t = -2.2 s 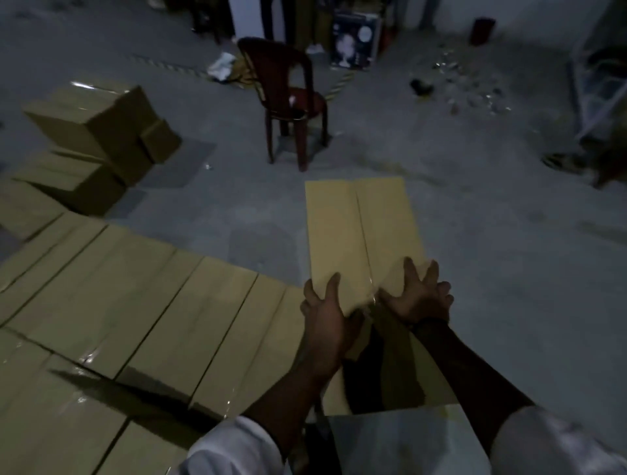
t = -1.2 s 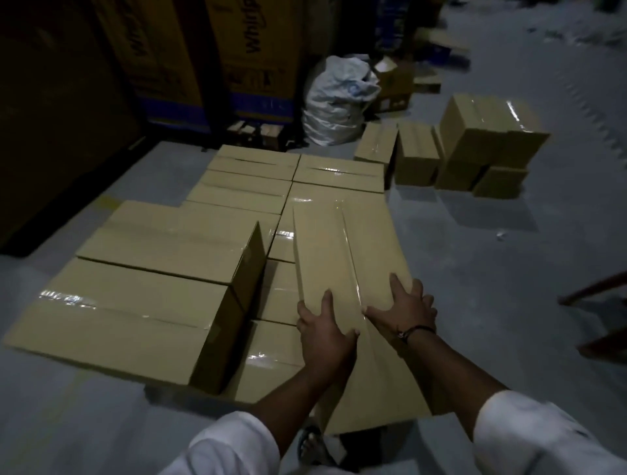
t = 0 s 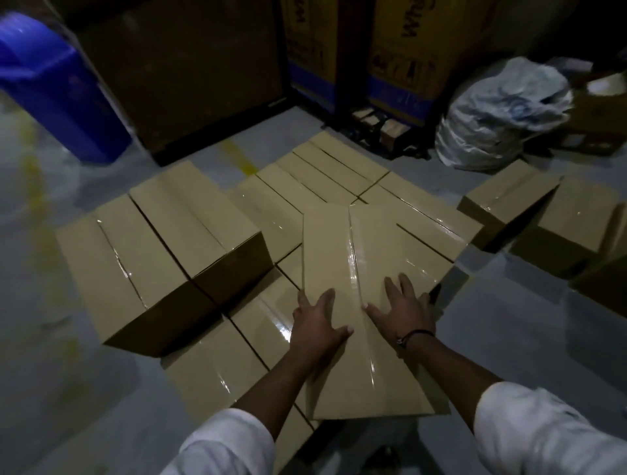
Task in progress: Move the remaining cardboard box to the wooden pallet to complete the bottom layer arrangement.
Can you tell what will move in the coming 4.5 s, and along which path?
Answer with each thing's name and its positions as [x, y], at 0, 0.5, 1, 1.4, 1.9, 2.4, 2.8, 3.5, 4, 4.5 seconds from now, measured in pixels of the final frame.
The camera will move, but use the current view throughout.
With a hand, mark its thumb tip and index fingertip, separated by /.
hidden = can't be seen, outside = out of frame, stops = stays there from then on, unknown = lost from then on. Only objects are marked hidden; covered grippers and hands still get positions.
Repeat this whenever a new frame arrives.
taped brown cardboard box: [361, 299] [340, 252] [319, 217] [296, 215] [295, 212] [270, 190] [257, 178] stops
left hand: [354, 329]/[330, 287] [334, 282]/[312, 252] [327, 240]/[305, 220] [298, 231]/[273, 214] [289, 234]/[265, 220] [274, 246]/[260, 222] [264, 230]/[261, 229] [261, 225]/[263, 226] [263, 226]/[262, 225] [266, 228]/[263, 226]
right hand: [364, 304]/[387, 279] [343, 260]/[358, 235] [333, 217]/[336, 200] [315, 211]/[313, 197] [345, 258]/[330, 225] [314, 224]/[299, 205] [298, 211]/[283, 193] [295, 211]/[282, 193] [297, 210]/[282, 193] [310, 204]/[291, 194]

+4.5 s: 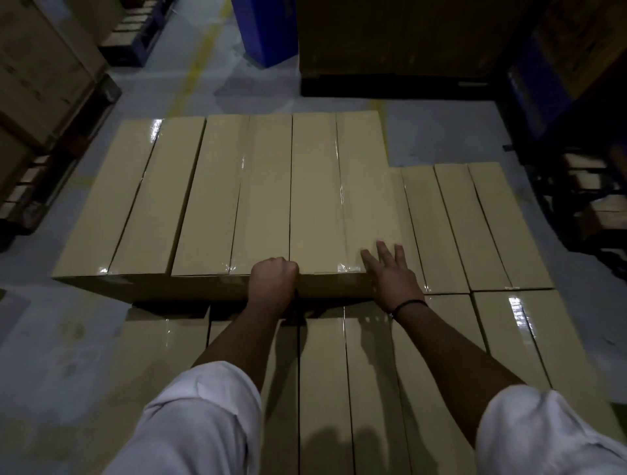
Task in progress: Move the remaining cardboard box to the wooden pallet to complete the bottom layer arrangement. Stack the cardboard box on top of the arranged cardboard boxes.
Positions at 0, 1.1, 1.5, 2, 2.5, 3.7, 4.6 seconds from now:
left hand: [290, 280]/[292, 272] [159, 451]/[164, 429] outside outside outside outside outside
right hand: [380, 282]/[365, 249] [288, 415]/[296, 363] outside outside outside outside outside

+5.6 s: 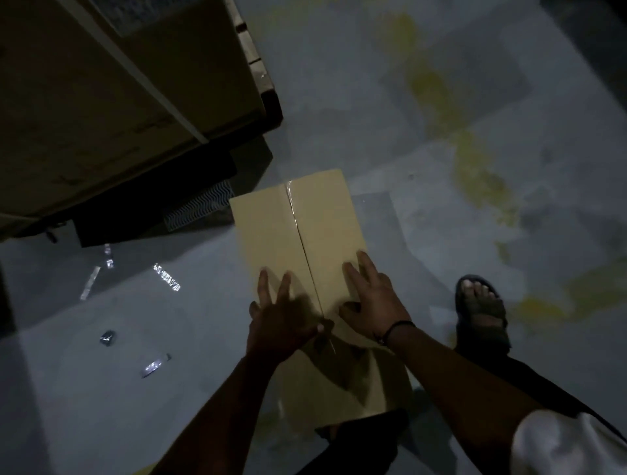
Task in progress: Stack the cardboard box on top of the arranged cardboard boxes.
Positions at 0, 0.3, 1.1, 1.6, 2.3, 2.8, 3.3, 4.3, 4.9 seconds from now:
taped brown cardboard box: [315, 294] [348, 298] hidden hidden hidden hidden hidden hidden hidden
left hand: [328, 327]/[299, 280] [367, 337]/[321, 261] unknown
right hand: [340, 307]/[346, 261] [380, 299]/[392, 258] unknown

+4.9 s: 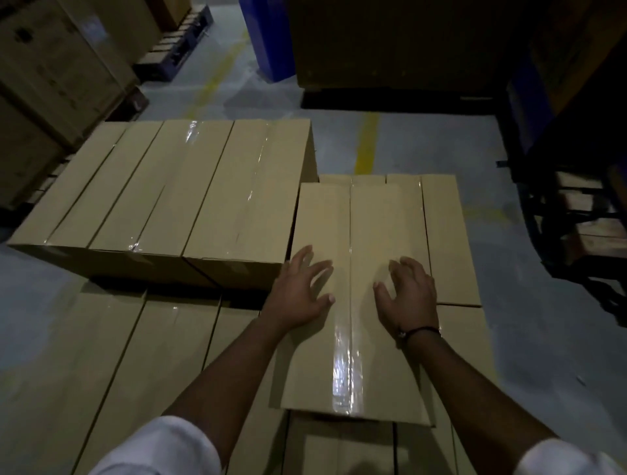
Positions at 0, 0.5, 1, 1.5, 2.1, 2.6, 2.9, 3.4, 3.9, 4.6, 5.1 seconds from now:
taped brown cardboard box: [351, 294] [339, 272] [329, 225] [330, 199] [332, 195] [334, 196] [335, 197] [382, 354] stops
left hand: [333, 296]/[327, 260] [316, 277]/[306, 242] [310, 276]/[298, 239] [289, 265]/[293, 239] [291, 257]/[296, 238] [287, 258]/[296, 240] [289, 260]/[295, 244] [293, 378]/[290, 329] [270, 464]/[276, 410] outside unknown
right hand: [379, 285]/[391, 266] [340, 368]/[368, 315] [345, 320]/[365, 270] [348, 277]/[364, 232] [349, 275]/[365, 231] [346, 272]/[366, 231] [347, 279]/[366, 238] [337, 381]/[361, 327] outside/[374, 412] outside unknown

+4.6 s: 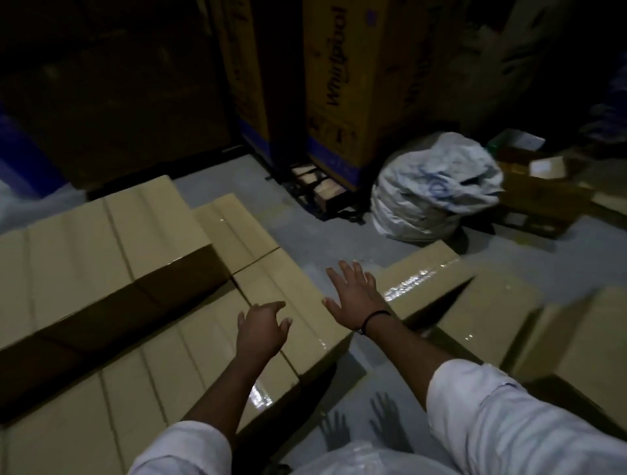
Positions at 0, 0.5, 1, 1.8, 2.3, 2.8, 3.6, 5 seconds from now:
taped brown cardboard box: [593, 348] [593, 348] [593, 348] [593, 348] [593, 348] [603, 357] [599, 358] [397, 290]
left hand: [290, 318]/[283, 302] [426, 328]/[421, 312] [490, 302]/[487, 292] [559, 319]/[554, 311] outside/[625, 331] [611, 347]/[604, 331] [608, 347]/[596, 322] [416, 304]/[378, 272]
right hand: [325, 297]/[331, 265] [477, 325]/[492, 302] [543, 328]/[564, 317] outside outside outside outside [420, 286]/[418, 264]

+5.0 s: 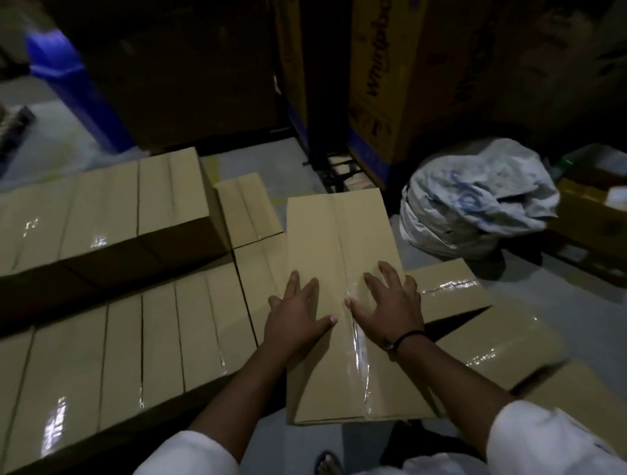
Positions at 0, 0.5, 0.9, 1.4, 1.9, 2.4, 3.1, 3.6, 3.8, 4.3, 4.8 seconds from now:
taped brown cardboard box: [350, 299] [317, 269] [308, 228] [279, 222] [259, 212] [253, 204] [242, 190] [239, 185] [238, 186] [234, 174] [231, 169]
left hand: [338, 316]/[315, 275] [308, 275]/[284, 249] [302, 233]/[278, 213] [270, 222]/[249, 207] [243, 212]/[228, 196] [238, 201]/[224, 189] [224, 206]/[219, 192] [223, 207]/[218, 192] [222, 208]/[217, 194] [220, 210]/[212, 195] [213, 211]/[209, 196]
right hand: [349, 300]/[364, 277] [318, 257]/[327, 244] [312, 217]/[317, 207] [281, 208]/[288, 201] [257, 198]/[266, 191] [252, 190]/[259, 185] [248, 191]/[249, 183] [260, 222]/[261, 206] [267, 218]/[263, 206] [266, 203]/[259, 194] [263, 199]/[257, 191]

